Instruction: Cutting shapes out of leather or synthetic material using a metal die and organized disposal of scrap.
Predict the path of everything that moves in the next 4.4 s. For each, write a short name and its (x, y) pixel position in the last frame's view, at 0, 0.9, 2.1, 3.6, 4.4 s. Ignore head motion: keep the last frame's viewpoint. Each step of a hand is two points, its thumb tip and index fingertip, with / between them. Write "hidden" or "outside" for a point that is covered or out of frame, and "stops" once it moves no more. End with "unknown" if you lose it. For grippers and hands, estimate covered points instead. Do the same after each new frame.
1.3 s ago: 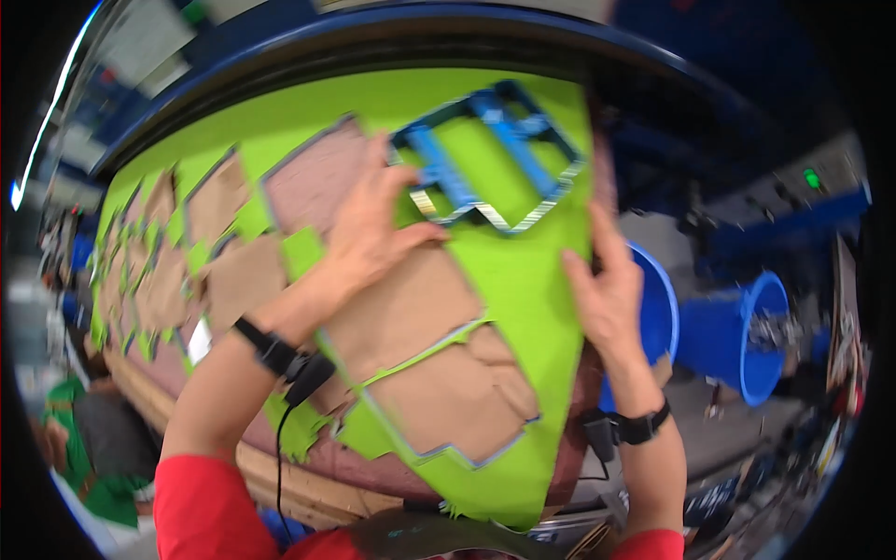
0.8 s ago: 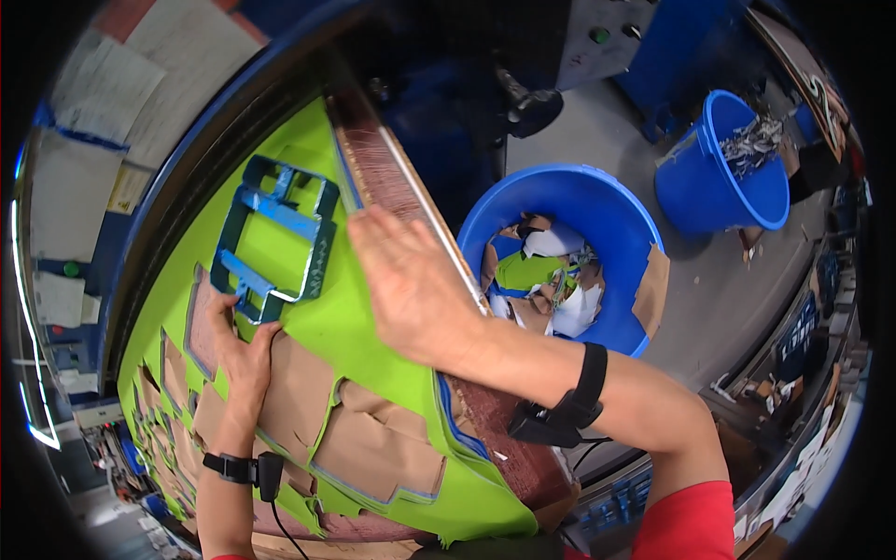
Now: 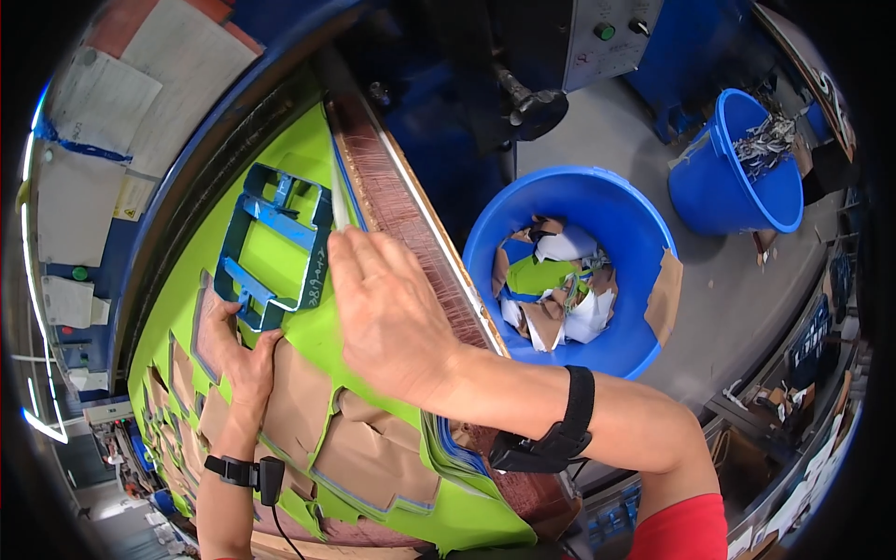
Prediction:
blue metal cutting die: (276, 246) (277, 246) (290, 235) (282, 237) (282, 237)
lime green layered material with cutouts: (277, 417) (280, 423) (242, 390) (242, 390) (250, 431)
left hand: (277, 326)/(236, 303) (278, 329)/(240, 304) (304, 315)/(257, 292) (262, 349)/(218, 331) (319, 529)/(320, 525)
right hand: (352, 291)/(349, 229) (365, 274)/(347, 229) (347, 205)/(358, 154) (476, 309)/(479, 259) (556, 360)/(552, 331)

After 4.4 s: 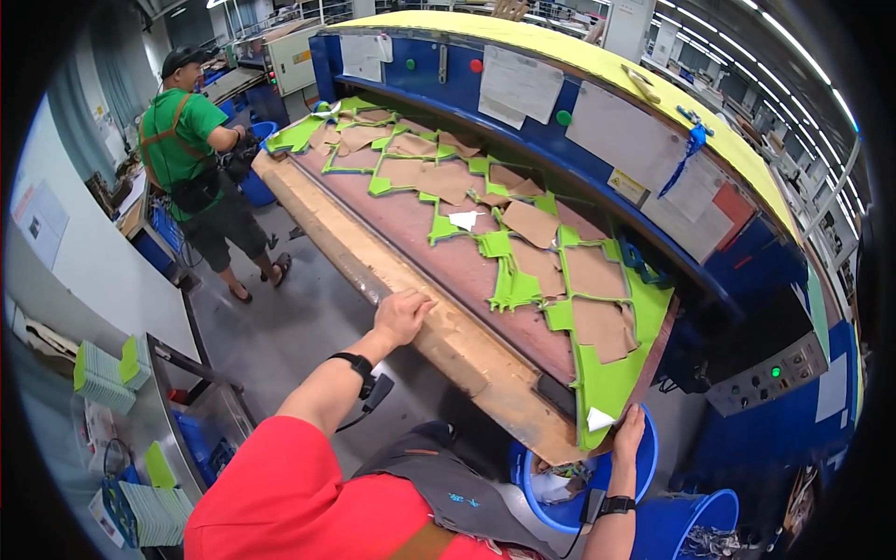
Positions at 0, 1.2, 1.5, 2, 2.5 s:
left hand: (430, 303)/(426, 303) (400, 166)/(409, 162) (402, 107)/(392, 91) (387, 83)/(380, 71) (398, 186)/(404, 194)
right hand: (637, 406)/(634, 404) (484, 337)/(496, 343) (542, 190)/(545, 153) (534, 141)/(544, 117) (482, 323)/(490, 318)

